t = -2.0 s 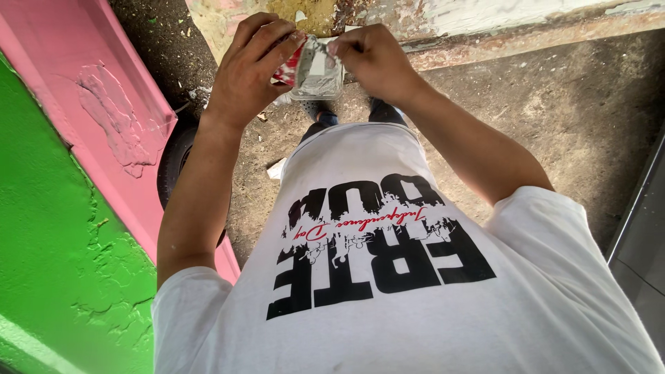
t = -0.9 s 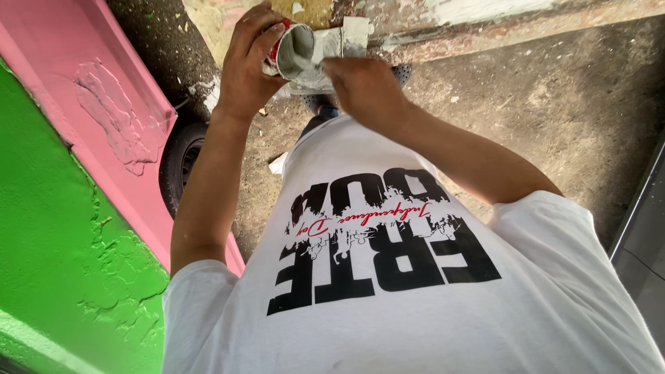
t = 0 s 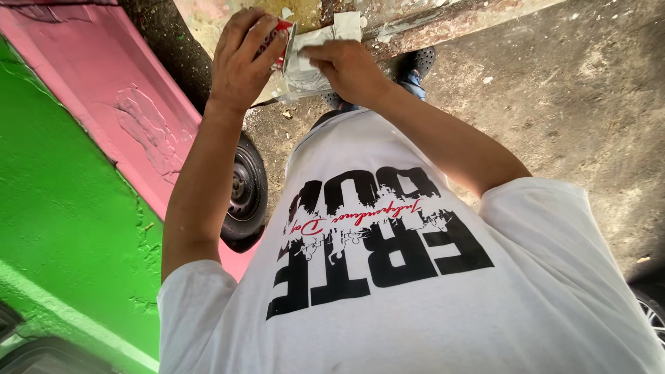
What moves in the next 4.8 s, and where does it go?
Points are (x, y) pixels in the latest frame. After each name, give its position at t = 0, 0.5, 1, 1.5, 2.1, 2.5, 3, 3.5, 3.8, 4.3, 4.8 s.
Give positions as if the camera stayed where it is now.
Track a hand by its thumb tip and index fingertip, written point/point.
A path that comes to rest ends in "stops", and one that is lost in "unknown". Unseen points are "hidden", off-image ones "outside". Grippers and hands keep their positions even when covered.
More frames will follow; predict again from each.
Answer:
red and white putty can: (279, 46) (277, 49) (276, 58) (279, 58) (277, 62) (275, 64) (274, 64) (275, 63) (277, 60) (273, 63) (273, 54)
dark-handled putty knife: (302, 56) (297, 48) (306, 69) (303, 75) (308, 72) (291, 83) (305, 79) (306, 68) (297, 79) (337, 69) (343, 58)
left hand: (273, 48)/(280, 37) (272, 56)/(277, 39) (276, 78)/(283, 42) (285, 76)/(283, 38) (286, 81)/(278, 37) (283, 81)/(279, 39) (289, 89)/(279, 37) (290, 85)/(278, 38) (288, 82)/(283, 40) (284, 83)/(275, 42) (282, 76)/(264, 32)
right hand: (321, 59)/(306, 50) (317, 64)/(303, 56) (316, 73)/(310, 67) (318, 80)/(309, 69) (316, 79)/(306, 69) (316, 84)/(303, 73) (316, 85)/(306, 73) (323, 80)/(312, 67) (316, 84)/(306, 72) (346, 74)/(341, 63) (344, 65)/(338, 50)

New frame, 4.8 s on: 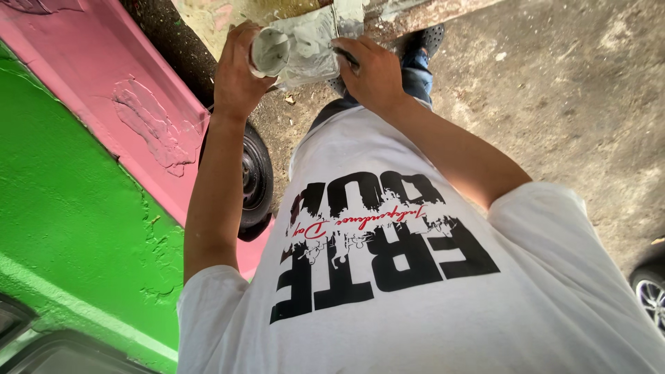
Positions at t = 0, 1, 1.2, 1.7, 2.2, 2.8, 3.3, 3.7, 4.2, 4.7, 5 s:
red and white putty can: (269, 51) (128, 117) stops
dark-handled putty knife: (340, 52) (148, 123) stops
square plastic mixing tray: (310, 47) (310, 47) (310, 47) (303, 51) (320, 60) (321, 53) (324, 56) (312, 59) (311, 63) (302, 66) (313, 61)
flat rectangular putty spreader: (349, 17) (349, 17) (349, 17) (337, 16) (346, 30) (342, 52) (331, 59) (329, 58) (317, 59) (330, 59) (338, 41)
left hand: (279, 72)/(257, 30) (274, 84)/(236, 90) (287, 84)/(284, 90) (303, 77)/(303, 72) (302, 75)/(296, 53) (313, 65)/(316, 46) (291, 48)/(311, 39) (275, 46)/(296, 32) (281, 49)/(301, 46) (270, 51)/(290, 43) (280, 50)/(299, 40)
right hand: (340, 61)/(332, 46) (355, 41)/(360, 25) (345, 44)/(362, 23) (348, 30)/(362, 20) (383, 23)/(375, 1) (358, 44)/(352, 28) (359, 62)/(338, 63) (352, 61)/(329, 65) (354, 61)/(325, 64) (357, 52)/(338, 43) (355, 39)/(350, 36)

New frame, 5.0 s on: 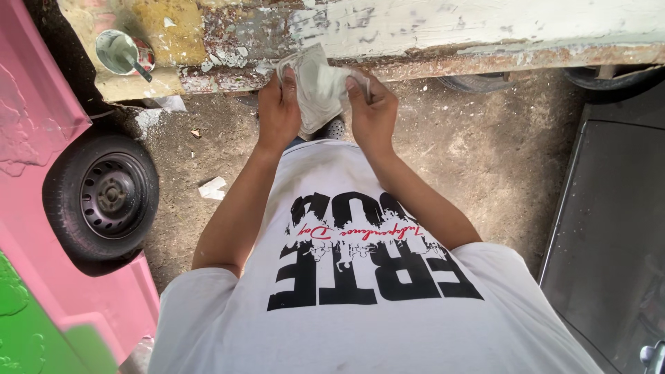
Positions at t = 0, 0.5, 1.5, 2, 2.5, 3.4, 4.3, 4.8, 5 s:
square plastic mixing tray: (312, 88) (304, 83) (310, 86) (311, 79) (313, 84) (291, 60) (307, 60) (325, 66) (324, 66)
flat rectangular putty spreader: (343, 81) (323, 86) (335, 101) (345, 76) (343, 75) (347, 74) (329, 84) (348, 63) (360, 68)
left hand: (288, 68)/(298, 69) (279, 60)/(288, 71) (284, 56)/(296, 60) (290, 64)/(300, 60) (289, 61)/(301, 59) (248, 51)/(259, 41) (279, 41)/(295, 39) (303, 47)/(312, 52) (304, 48)/(311, 54)
right hand: (345, 87)/(341, 83) (339, 101)/(320, 89) (358, 92)/(333, 88) (344, 77)/(341, 70) (348, 91)/(330, 84) (358, 70)/(353, 68) (345, 88)/(329, 82) (360, 80)/(341, 72) (369, 64)/(350, 61)

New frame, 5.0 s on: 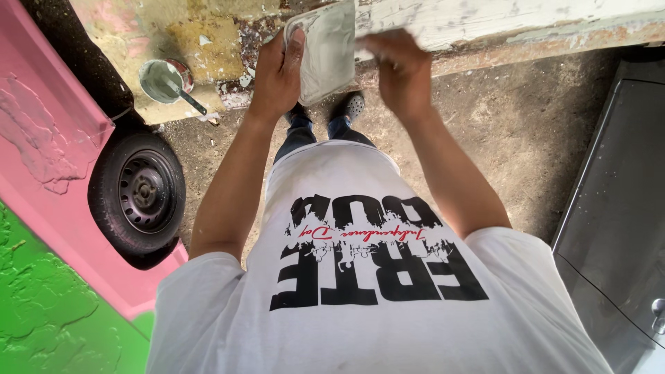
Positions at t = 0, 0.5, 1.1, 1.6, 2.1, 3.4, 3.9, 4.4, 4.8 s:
square plastic mixing tray: (322, 50) (280, 36) (288, 59) (289, 56) (299, 51) (307, 50) (308, 48) (298, 50) (312, 36)
flat rectangular putty spreader: (362, 49) (371, 57) (395, 35) (453, 32) (424, 38) hidden hidden hidden (413, 58)
left hand: (298, 33)/(308, 38) (244, 27)/(260, 16) (244, 60)/(256, 48) (247, 64)/(246, 48) (276, 75)/(254, 41) (261, 42)/(254, 25) (263, 38)/(256, 23) (251, 48)/(245, 33) (282, 50)/(271, 29)
right hand: (373, 43)/(349, 43) (385, 56)/(379, 52) (393, 37)/(390, 28) (446, 39)/(450, 26) (433, 52)/(440, 45) unknown

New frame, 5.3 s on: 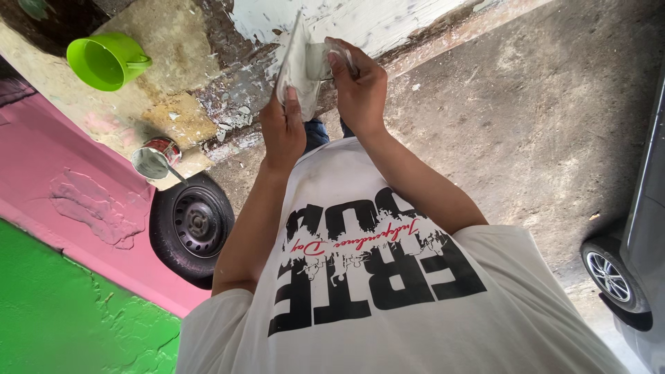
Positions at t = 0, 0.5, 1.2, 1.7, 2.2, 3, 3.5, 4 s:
square plastic mixing tray: (297, 69) (257, 65) (267, 63) (250, 64) (256, 66) (280, 47) (276, 40) (281, 52)
flat rectangular putty spreader: (325, 60) (426, 28) (366, 42) (328, 50) (334, 46) (348, 36) (313, 65) (314, 55)
left hand: (291, 90)/(290, 71) (234, 84)/(248, 78) (230, 81)/(245, 84) (216, 93)/(209, 80) (230, 94)/(206, 82) (242, 65)/(255, 55) (260, 62)/(272, 55) (292, 95)/(270, 63)
right hand: (332, 56)/(331, 41) (431, 28)/(432, 15) unknown

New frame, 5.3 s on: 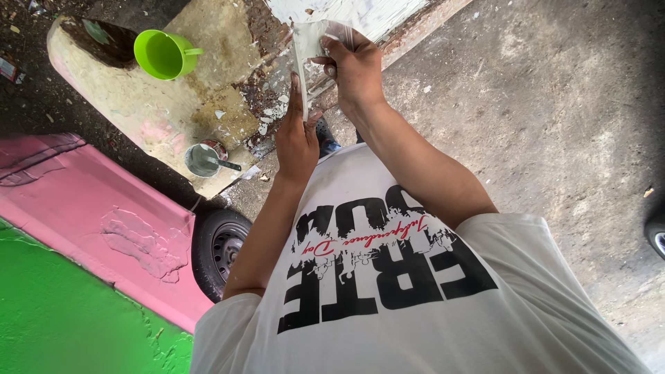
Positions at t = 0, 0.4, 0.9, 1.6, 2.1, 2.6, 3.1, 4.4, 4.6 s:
square plastic mixing tray: (299, 71) (305, 89) (279, 105) (269, 90) (266, 81) (268, 89) (272, 88) (268, 96) (265, 99)
flat rectangular putty spreader: (323, 37) (335, 11) (324, 76) (306, 57) (309, 60) (311, 54) (297, 74) (299, 37) (282, 43)
left hand: (315, 110)/(299, 81) (293, 109)/(287, 89) (224, 88)/(248, 73) (219, 88)/(238, 74) (225, 91)/(232, 69) (227, 97)/(237, 75) (250, 101)/(250, 71) (230, 85)/(241, 60) (225, 82)/(240, 57)
right hand: (329, 39)/(324, 37) (341, 18)/(337, 18) (336, 86)/(309, 103) (330, 51)/(311, 56) (328, 56)/(320, 55) (329, 49)/(322, 51) (304, 85)/(303, 78) (319, 52)/(311, 45) (327, 45)/(293, 44)

